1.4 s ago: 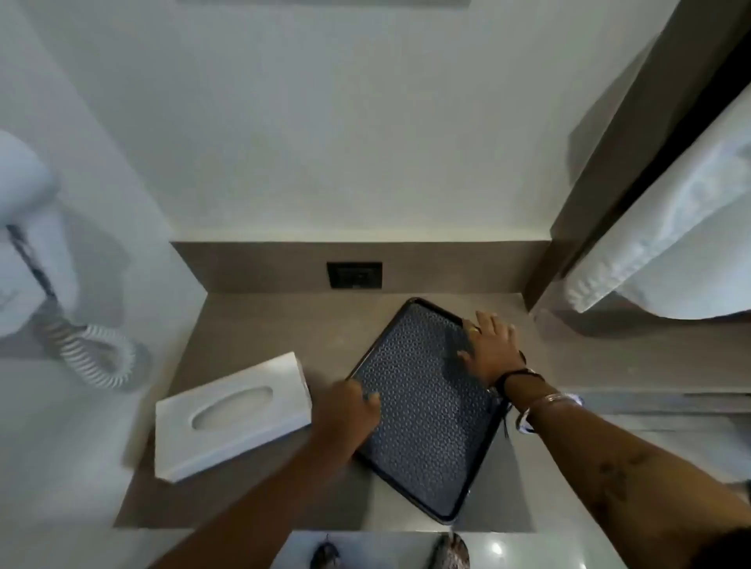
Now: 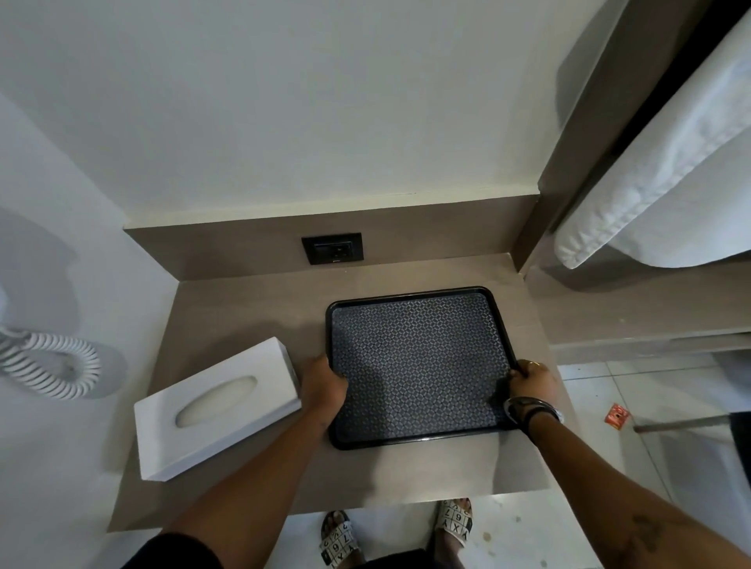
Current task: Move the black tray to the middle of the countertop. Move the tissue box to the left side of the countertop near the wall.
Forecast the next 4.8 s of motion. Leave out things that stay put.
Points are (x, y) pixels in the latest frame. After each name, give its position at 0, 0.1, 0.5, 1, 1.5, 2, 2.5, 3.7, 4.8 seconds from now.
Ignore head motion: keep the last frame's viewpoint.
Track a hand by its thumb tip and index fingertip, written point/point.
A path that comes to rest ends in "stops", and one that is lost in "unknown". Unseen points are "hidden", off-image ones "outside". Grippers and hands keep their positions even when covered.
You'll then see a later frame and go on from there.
black rectangular tray: (420, 368) (422, 368) (424, 365) (421, 347) (419, 316) stops
white tissue box: (217, 406) (217, 406) (217, 406) (217, 406) (217, 406) (217, 406) (217, 406) (181, 327) (175, 322)
left hand: (336, 379)/(338, 378) (342, 380)/(336, 372) (412, 464)/(382, 413) (416, 465)/(385, 416) (410, 420)/(383, 381) (366, 403)/(344, 347) (234, 451)/(223, 355) (223, 323)/(168, 311) (210, 342)/(190, 323)
right hand: (517, 374)/(517, 366) (514, 371)/(518, 366) (450, 454)/(464, 415) (433, 449)/(455, 404) (428, 404)/(448, 367) (383, 446)/(393, 395) (330, 461)/(349, 413) (339, 458)/(351, 415) (343, 456)/(351, 412)

